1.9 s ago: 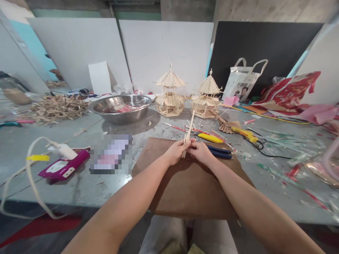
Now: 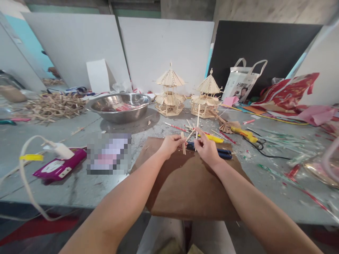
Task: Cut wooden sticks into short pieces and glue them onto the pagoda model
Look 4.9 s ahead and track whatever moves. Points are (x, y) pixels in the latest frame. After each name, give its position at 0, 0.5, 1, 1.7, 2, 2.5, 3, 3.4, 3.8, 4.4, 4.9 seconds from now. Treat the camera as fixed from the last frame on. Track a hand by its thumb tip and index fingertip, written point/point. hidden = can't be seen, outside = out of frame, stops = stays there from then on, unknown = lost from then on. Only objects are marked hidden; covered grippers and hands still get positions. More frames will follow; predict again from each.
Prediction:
bundle of short wooden sticks: (183, 143) (184, 144) (185, 144) (185, 144) (184, 143) (185, 145) (189, 148) stops
long wooden stick: (198, 127) (199, 128) (196, 134) (199, 125) (192, 126) (188, 125) (194, 127) (192, 131) stops
left hand: (187, 139)/(187, 141) (189, 143)/(189, 142) (189, 144)/(189, 145) (190, 143)/(188, 145) (189, 141)/(187, 144) (190, 143)/(189, 146) (192, 148)/(191, 153) (192, 149)/(190, 153) stops
right hand: (195, 141)/(192, 134) (196, 142)/(191, 135) (195, 141)/(191, 138) (202, 137)/(196, 130) (198, 147)/(187, 132) (193, 151)/(183, 136) (193, 139)/(190, 140) (190, 144)/(188, 144) (190, 145)/(188, 143) (188, 146)/(189, 147) (188, 146)/(190, 147)

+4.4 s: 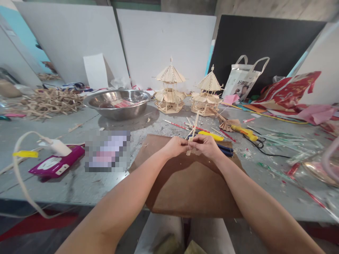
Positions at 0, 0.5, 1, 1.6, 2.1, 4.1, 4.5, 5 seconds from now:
blue-handled cutters: (223, 150) (223, 150) (223, 150) (223, 150) (209, 146) (211, 121) (208, 123) (218, 122)
right hand: (189, 143)/(190, 145) (189, 143)/(190, 145) (188, 144)/(190, 145) (203, 133)/(202, 133) (212, 144)/(210, 136) (203, 122)/(204, 130) (201, 122)/(200, 129) (211, 125)/(211, 125)

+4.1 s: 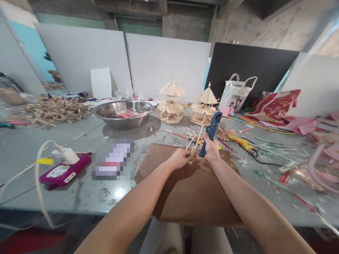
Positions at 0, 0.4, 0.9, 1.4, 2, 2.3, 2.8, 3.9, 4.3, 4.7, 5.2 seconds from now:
blue-handled cutters: (211, 132) (209, 133) (218, 133) (218, 154) (207, 154) (206, 153) (212, 148) (199, 147) (199, 147) (200, 149) (213, 167)
bundle of short wooden sticks: (193, 153) (192, 153) (192, 153) (194, 154) (192, 154) (191, 154) (190, 152) (185, 146) (186, 145) (185, 149) (181, 148)
long wooden stick: (199, 135) (200, 133) (197, 136) (200, 139) (200, 138) (199, 139) (205, 138) (201, 133) (200, 133) (197, 136) (185, 149)
left hand: (196, 159)/(196, 161) (195, 158)/(195, 160) (195, 157)/(194, 161) (196, 157)/(193, 162) (197, 157)/(192, 163) (197, 157)/(192, 162) (193, 152)/(192, 157) (188, 143)/(186, 145) (187, 144)/(186, 146) (189, 146)/(186, 151) (195, 161)/(192, 161)
right hand: (204, 133)/(205, 139) (202, 132)/(201, 138) (211, 135)/(211, 135) (224, 166)/(224, 151) (213, 165)/(217, 157) (214, 164)/(218, 159) (218, 159)/(220, 160) (201, 155)/(199, 150) (201, 156)/(201, 151) (197, 152)/(201, 156) (205, 151)/(212, 172)

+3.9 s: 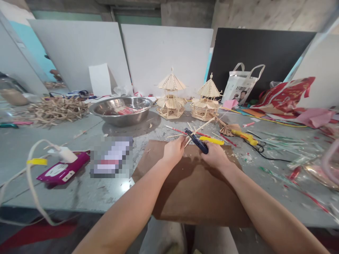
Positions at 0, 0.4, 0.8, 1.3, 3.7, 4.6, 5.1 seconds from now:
blue-handled cutters: (199, 143) (199, 144) (199, 146) (212, 165) (206, 149) (208, 141) (208, 141)
bundle of short wooden sticks: (184, 143) (185, 142) (185, 146) (180, 145) hidden (170, 137) (166, 135)
long wooden stick: (200, 128) (199, 129) (196, 132) (182, 146) stops
left hand: (187, 140)/(186, 141) (186, 140)/(185, 143) (188, 143)/(186, 148) (195, 158)/(192, 158) unknown
right hand: (201, 152)/(200, 146) (201, 152)/(201, 147) (197, 149)/(201, 153) (205, 148)/(213, 169) (202, 148)/(205, 145) (174, 146)/(176, 150) (179, 127)/(178, 127)

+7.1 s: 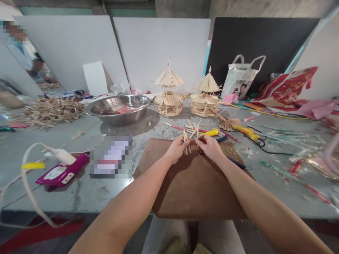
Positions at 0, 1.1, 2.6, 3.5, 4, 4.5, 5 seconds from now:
bundle of short wooden sticks: (186, 142) (192, 147) (190, 146) stops
left hand: (192, 141)/(191, 140) (197, 151)/(197, 153) (194, 149)/(192, 152) (194, 148)/(196, 147) (195, 149)/(197, 147) (195, 148)/(195, 149) (194, 147)/(194, 147)
right hand: (195, 141)/(195, 142) (200, 141)/(197, 142) (192, 151)/(191, 154) (192, 152)/(191, 156) (191, 151)/(192, 157) (191, 151)/(192, 157) (194, 149)/(194, 154)

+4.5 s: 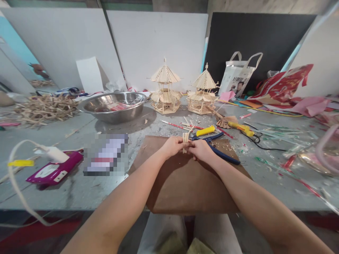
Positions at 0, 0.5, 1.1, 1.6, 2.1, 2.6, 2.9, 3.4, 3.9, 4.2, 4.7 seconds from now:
bundle of short wooden sticks: (185, 143) (185, 142) (188, 145) (188, 146) (188, 146) (190, 144) (190, 143) (182, 136) (183, 136) (184, 137) (179, 136)
left hand: (190, 145)/(191, 146) (189, 144)/(190, 145) (192, 149)/(189, 153) (191, 152)/(190, 155) (193, 151)/(192, 154) (193, 150)/(194, 151) (194, 147)/(193, 150) (188, 138)/(187, 138) (189, 139)/(189, 139) (189, 139)/(190, 138) (186, 137)/(185, 137)
right hand: (187, 149)/(188, 154) (190, 146)/(190, 151) (187, 143)/(188, 146) (186, 146)/(190, 147) (186, 145)/(188, 146) (187, 142)/(191, 146) (189, 138)/(189, 139) (185, 152)/(185, 132) (186, 151)/(186, 133) (185, 152)/(186, 134) (189, 144)/(189, 133)

